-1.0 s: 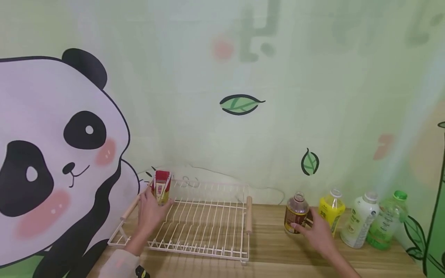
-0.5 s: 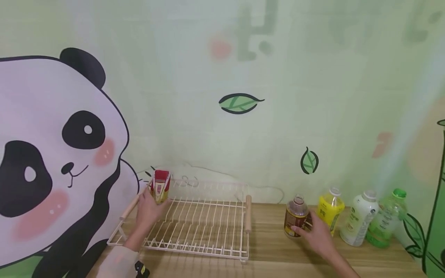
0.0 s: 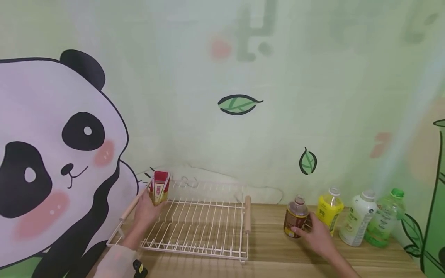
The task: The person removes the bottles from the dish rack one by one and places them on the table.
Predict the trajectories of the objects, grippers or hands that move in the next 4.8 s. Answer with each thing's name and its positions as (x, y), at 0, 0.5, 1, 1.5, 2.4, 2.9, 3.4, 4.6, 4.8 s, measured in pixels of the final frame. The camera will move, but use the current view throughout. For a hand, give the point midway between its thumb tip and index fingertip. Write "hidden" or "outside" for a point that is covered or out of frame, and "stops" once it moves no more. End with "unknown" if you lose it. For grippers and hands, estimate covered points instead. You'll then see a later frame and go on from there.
tea bottle with red and gold label: (160, 188) (161, 188) (180, 185) (223, 193) (246, 218) (245, 219) (254, 209) (268, 216) (269, 217)
left hand: (159, 190) (161, 192) (176, 189) (213, 194) (234, 213) (234, 214) (225, 203) (221, 248) (221, 249)
right hand: (289, 213) (289, 215) (294, 225) (275, 210) (245, 212) (244, 214) (253, 206) (263, 211) (263, 214)

